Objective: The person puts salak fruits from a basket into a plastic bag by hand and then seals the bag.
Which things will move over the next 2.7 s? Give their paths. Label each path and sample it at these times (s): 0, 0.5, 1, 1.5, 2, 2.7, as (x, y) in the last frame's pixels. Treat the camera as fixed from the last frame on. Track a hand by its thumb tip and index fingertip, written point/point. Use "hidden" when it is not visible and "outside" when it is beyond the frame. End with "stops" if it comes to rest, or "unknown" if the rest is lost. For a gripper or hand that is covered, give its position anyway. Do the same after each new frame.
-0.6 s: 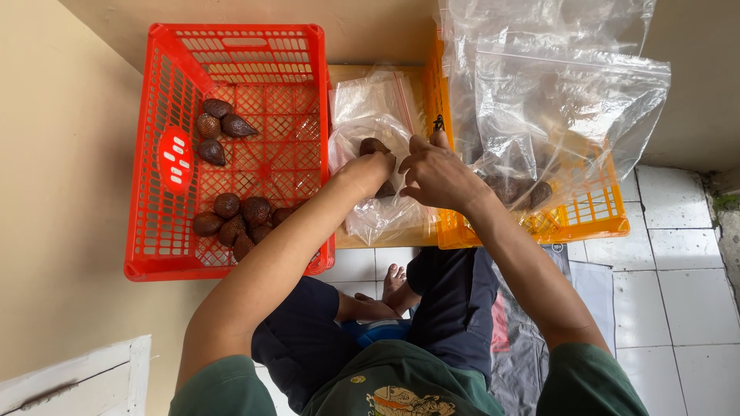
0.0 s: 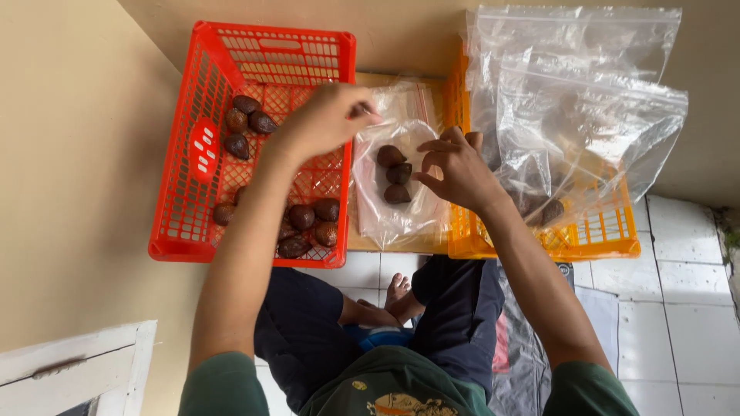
pointed brown salak fruit: (262, 122) (267, 127) (314, 103) (413, 174) (420, 186) (414, 180)
left hand: (370, 127)/(376, 121) (253, 136)/(261, 114) (308, 118)/(301, 93) (402, 188)/(411, 158) (438, 167)/(427, 160) (411, 124)/(402, 136)
right hand: (415, 176)/(428, 175) (415, 163)/(420, 163) (422, 152)/(425, 152) (439, 152)/(431, 146) (455, 148)/(448, 139) (423, 231)/(416, 223)

